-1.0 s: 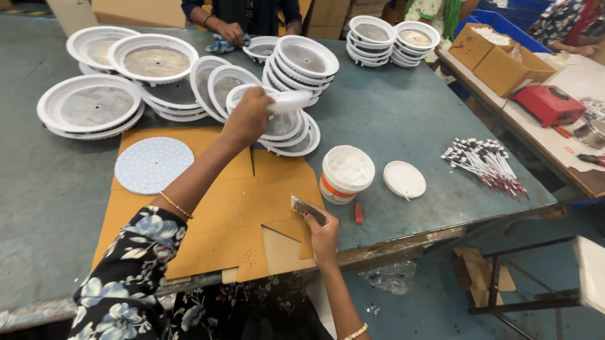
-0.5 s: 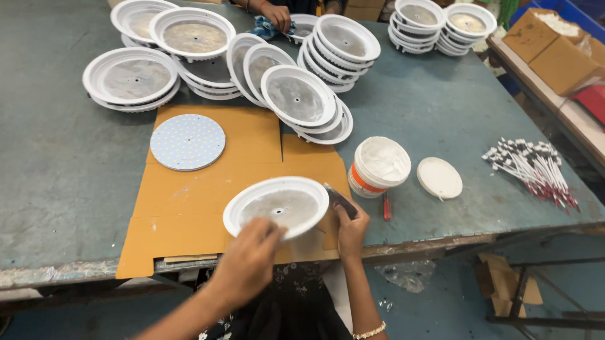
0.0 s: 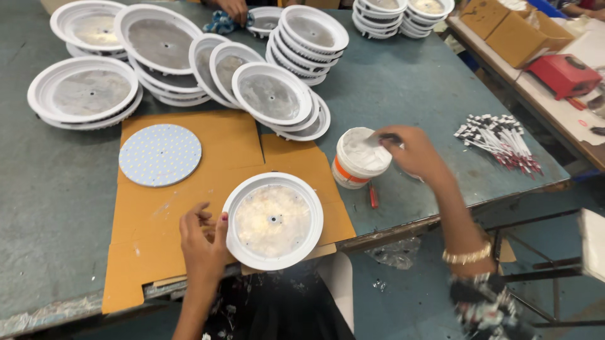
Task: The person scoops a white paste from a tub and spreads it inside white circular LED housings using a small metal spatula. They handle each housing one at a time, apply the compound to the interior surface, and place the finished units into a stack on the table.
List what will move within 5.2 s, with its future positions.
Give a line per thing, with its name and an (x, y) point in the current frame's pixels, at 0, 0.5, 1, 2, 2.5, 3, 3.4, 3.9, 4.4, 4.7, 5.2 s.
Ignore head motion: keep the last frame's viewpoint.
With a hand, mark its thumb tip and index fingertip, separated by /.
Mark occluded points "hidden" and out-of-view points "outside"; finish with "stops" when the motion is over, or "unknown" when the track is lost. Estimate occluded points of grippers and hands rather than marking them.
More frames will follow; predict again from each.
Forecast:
white circular LED housing: (273, 220) (270, 223) (268, 222) (269, 223) (268, 222) (267, 221) (268, 219) (267, 220) (273, 227) (274, 236) (275, 233)
small metal spatula: (381, 139) (364, 156) (362, 146) (357, 153) (356, 149) (364, 137) (294, 191) (282, 217) (303, 225) (308, 203) (289, 206)
left hand: (225, 219)/(214, 211) (225, 215)/(218, 212) (224, 214)/(218, 212) (225, 214)/(221, 209) (225, 212)/(220, 207) (223, 212)/(219, 222) (225, 210)/(223, 222) (223, 209)/(223, 212) (240, 209)/(247, 192) (256, 223)/(256, 196) (259, 216)/(265, 191)
right hand: (383, 143)/(378, 135) (367, 161)/(358, 155) (361, 156)/(355, 136) (358, 153)/(352, 140) (357, 149)/(355, 136) (358, 139)/(363, 129) (297, 197)/(287, 183) (299, 243)/(280, 222) (308, 231)/(302, 219) (307, 201)/(309, 201) (282, 212)/(280, 199)

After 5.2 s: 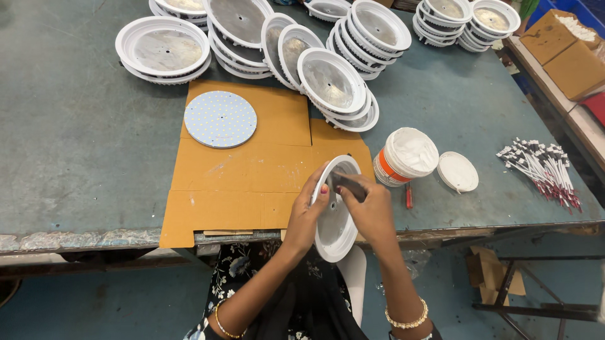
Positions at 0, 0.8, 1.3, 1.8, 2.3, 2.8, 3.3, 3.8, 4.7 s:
small metal spatula: (349, 185) (350, 225) (349, 235) (355, 196) (350, 226) (351, 219) (340, 184) (328, 240) (344, 199)
left hand: (327, 187)/(330, 166) (319, 169)/(326, 158) (318, 181)/(324, 165) (314, 194)/(318, 175) (304, 191)/(308, 174) (302, 196)/(308, 178) (304, 198)/(310, 179) (301, 187)/(307, 172) (300, 187)/(305, 171)
right hand: (342, 189)/(340, 177) (368, 232)/(348, 216) (352, 239)/(346, 224) (354, 205)/(351, 197) (353, 232)/(342, 219) (349, 221)/(350, 211) (333, 187)/(334, 180) (340, 247)/(318, 229) (345, 202)/(336, 188)

